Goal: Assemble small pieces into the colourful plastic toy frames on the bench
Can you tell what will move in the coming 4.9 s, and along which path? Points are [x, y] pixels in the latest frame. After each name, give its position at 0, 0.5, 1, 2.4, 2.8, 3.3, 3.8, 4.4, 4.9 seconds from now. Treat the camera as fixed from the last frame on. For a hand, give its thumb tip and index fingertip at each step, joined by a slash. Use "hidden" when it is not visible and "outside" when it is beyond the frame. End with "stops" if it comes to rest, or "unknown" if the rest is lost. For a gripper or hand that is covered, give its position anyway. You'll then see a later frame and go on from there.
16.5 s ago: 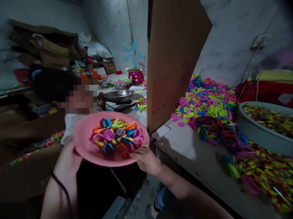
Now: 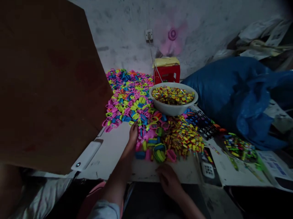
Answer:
blue plastic toy frame: hidden hidden hidden [154, 187] [155, 188] [153, 196] [153, 197] [106, 146] [106, 146]
pink plastic toy frame: hidden hidden hidden [148, 158] [148, 158] [148, 158] [148, 158] [149, 156] [152, 176]
small yellow-red insert piece: hidden hidden hidden [167, 180] [179, 188] [176, 190] [141, 165] [108, 139] [108, 139]
left hand: [138, 125]/[138, 122] [136, 128]/[136, 128] [134, 119]/[133, 118] [161, 196]/[161, 186] [167, 196]/[159, 169] [166, 204]/[161, 186] [165, 200]/[162, 188] [146, 158]/[147, 157] [156, 184]/[151, 166]
right hand: [162, 175]/[156, 174] [177, 163]/[176, 158] [173, 166]/[173, 161] [168, 190]/[165, 182] [175, 195]/[172, 189] [172, 199]/[170, 193] [167, 205]/[169, 211] [182, 163]/[183, 162] [182, 174]/[180, 164]

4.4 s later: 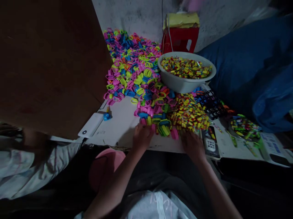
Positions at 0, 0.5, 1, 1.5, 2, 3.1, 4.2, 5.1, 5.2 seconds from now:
pink plastic toy frame: [153, 128] [159, 144] [167, 152] [166, 151] [160, 156] [117, 121] stops
lime-yellow plastic toy frame: [164, 126] [164, 126] [164, 126] [164, 126] [164, 126] [166, 122] [169, 151] [164, 150] [165, 151]
small yellow-red insert piece: hidden [186, 139] [179, 158] [179, 158] hidden [117, 114] stops
left hand: [150, 130]/[150, 129] [162, 151]/[156, 137] [171, 160]/[159, 144] [172, 159]/[162, 146] [167, 159]/[162, 151] [159, 127]/[161, 130] [165, 155]/[159, 154] [165, 156]/[163, 150] [166, 157]/[164, 154]
right hand: [184, 137]/[184, 136] [185, 144]/[184, 136] [179, 161]/[178, 155] [174, 160]/[174, 157] [168, 163]/[169, 166] [183, 135]/[178, 128] [173, 154]/[175, 159] [168, 157]/[165, 157] [168, 158]/[164, 160]

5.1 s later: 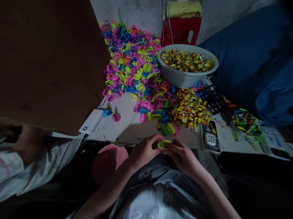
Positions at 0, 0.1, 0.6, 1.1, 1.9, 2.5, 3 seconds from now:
lime-yellow plastic toy frame: [164, 145] [166, 145] [166, 158] [158, 147] [163, 150] [161, 151] [160, 151]
left hand: [165, 151]/[164, 144] [166, 152]/[164, 149] [170, 164]/[165, 172] [162, 153]/[155, 142] [171, 157]/[168, 143] [169, 158]/[167, 142] [168, 157]/[165, 147]
right hand: [169, 151]/[165, 152] [169, 152]/[165, 155] [170, 160]/[168, 168] [182, 127]/[181, 123] [179, 154]/[178, 150] [178, 154]/[176, 152] [169, 162]/[168, 164]

